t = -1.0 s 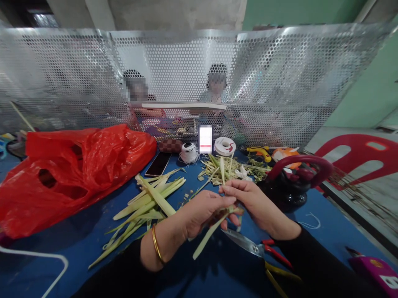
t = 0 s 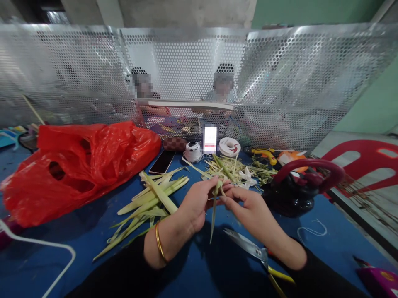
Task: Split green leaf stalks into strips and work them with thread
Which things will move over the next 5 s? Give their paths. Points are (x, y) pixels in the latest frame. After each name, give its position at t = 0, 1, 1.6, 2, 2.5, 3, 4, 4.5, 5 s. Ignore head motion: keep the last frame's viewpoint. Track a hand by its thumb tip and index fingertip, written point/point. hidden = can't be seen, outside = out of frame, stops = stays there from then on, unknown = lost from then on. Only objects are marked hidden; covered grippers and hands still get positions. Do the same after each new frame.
knotted bunch of green leaf strips: (218, 185) (219, 189) (224, 192) (225, 195) (230, 208) (230, 211) (235, 208) (234, 207) (234, 211)
left hand: (219, 177)/(228, 180) (219, 180)/(229, 193) (231, 183)/(238, 196) (232, 194)/(234, 204) (242, 204)/(244, 219) (241, 214)/(247, 224) (249, 215)/(243, 223) (244, 202)/(247, 218) (247, 214)/(249, 227)
right hand: (223, 196)/(227, 209) (252, 223)/(273, 240) (231, 191)/(226, 195) (236, 187)/(240, 199) (226, 193)/(230, 198) (225, 193)/(233, 199) (229, 187)/(235, 194) stops

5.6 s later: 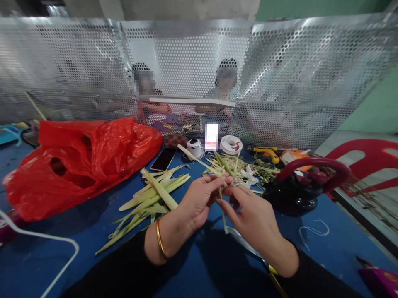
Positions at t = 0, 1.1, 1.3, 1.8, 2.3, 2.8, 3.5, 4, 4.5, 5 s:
knotted bunch of green leaf strips: (221, 180) (222, 181) (220, 175) (223, 183) (223, 181) (226, 183) (227, 184) (231, 187) (230, 184) (226, 181)
left hand: (228, 179)/(229, 176) (226, 177)/(229, 178) (218, 168)/(228, 175) (229, 182)/(231, 180) (228, 179)/(226, 178) (231, 181)/(231, 179) (233, 183)/(230, 184) (236, 187)/(230, 190) (232, 184)/(230, 185) (230, 179)/(227, 184)
right hand: (221, 199)/(224, 199) (227, 209)/(234, 218) (226, 202)/(235, 213) (222, 208)/(227, 219) (221, 208)/(223, 218) (230, 186)/(231, 194) (234, 181)/(235, 196) (234, 182)/(237, 189) (234, 181)/(229, 179) (228, 185)/(230, 186)

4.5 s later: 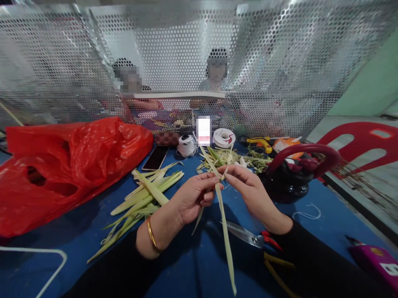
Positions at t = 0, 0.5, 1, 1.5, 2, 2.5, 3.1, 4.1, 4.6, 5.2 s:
knotted bunch of green leaf strips: (220, 179) (216, 176) (217, 182) (221, 189) (224, 196) (227, 198) (226, 200) (227, 202) (220, 185) (219, 188)
left hand: (223, 178)/(221, 180) (220, 174)/(218, 179) (222, 179)/(218, 184) (230, 197)/(229, 201) (232, 203)/(230, 209) (231, 196)/(232, 203) (228, 203)/(233, 206) (231, 206)/(236, 211) (223, 182)/(227, 191) (228, 189)/(222, 194)
right hand: (224, 176)/(219, 174) (218, 180)/(221, 181) (220, 184)/(223, 190) (221, 182)/(222, 185) (221, 183)/(224, 190) (222, 179)/(227, 185) (223, 179)/(228, 186) (221, 181)/(226, 187) (224, 178)/(223, 183) (225, 182)/(230, 190)

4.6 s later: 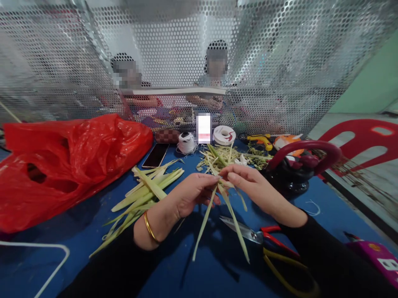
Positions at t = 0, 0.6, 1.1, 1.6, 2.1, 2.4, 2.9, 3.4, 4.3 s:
knotted bunch of green leaf strips: (220, 182) (219, 185) (217, 190) (219, 182) (220, 183) (221, 183) (219, 183) (217, 183) (223, 195)
left hand: (223, 179)/(226, 188) (228, 186)/(222, 191) (226, 188)/(222, 195) (222, 176)/(224, 190) (221, 180)/(217, 184) (228, 180)/(220, 185) (221, 177)/(215, 184) (220, 176)/(217, 184) (234, 201)/(234, 207)
right hand: (224, 175)/(223, 180) (225, 179)/(230, 186) (229, 182)/(235, 190) (226, 175)/(230, 184) (217, 189)/(222, 184) (218, 191)/(222, 186) (222, 191)/(228, 194) (223, 183)/(228, 189) (219, 184)/(221, 191)

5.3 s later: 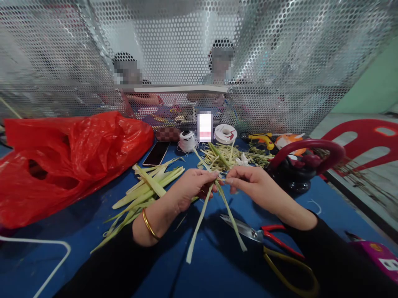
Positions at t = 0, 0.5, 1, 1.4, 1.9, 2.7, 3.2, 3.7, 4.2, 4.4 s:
knotted bunch of green leaf strips: (216, 179) (216, 174) (217, 176) (219, 178) (213, 173) (217, 172) (216, 178) (217, 177) (217, 175) (216, 169)
left hand: (222, 174)/(221, 186) (220, 171)/(218, 179) (221, 172)/(221, 182) (224, 176)/(225, 182) (218, 170)/(213, 176) (219, 170)/(219, 168) (218, 174)/(217, 171) (224, 176)/(217, 169) (222, 174)/(215, 169) (220, 169)/(219, 171)
right hand: (227, 179)/(231, 188) (227, 172)/(233, 184) (226, 175)/(225, 181) (232, 167)/(230, 167) (223, 182)/(234, 200) (213, 187)/(217, 198) (209, 197)/(219, 210) (208, 196)/(217, 210) (207, 197)/(216, 212) (210, 192)/(219, 207)

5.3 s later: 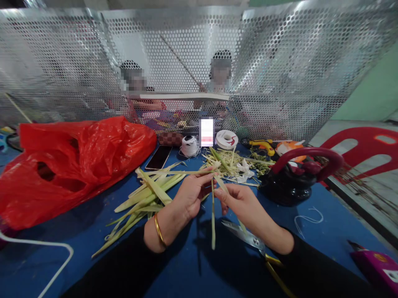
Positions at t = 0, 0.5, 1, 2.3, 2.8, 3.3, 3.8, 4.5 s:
knotted bunch of green leaf strips: (215, 174) (214, 174) (216, 179) (213, 175) (218, 180) (223, 181) (224, 187) (222, 187)
left hand: (219, 176)/(218, 169) (215, 174)/(215, 172) (219, 177)/(219, 177) (215, 173)/(219, 173) (225, 180)/(225, 180) (228, 179)/(228, 181) (235, 192)/(236, 191) (230, 191)/(230, 191)
right hand: (214, 189)/(223, 206) (225, 183)/(229, 196) (232, 174)/(230, 166) (222, 185)/(227, 198) (225, 178)/(224, 182) (225, 179)/(220, 180) (225, 186)/(227, 186) (226, 176)/(221, 177)

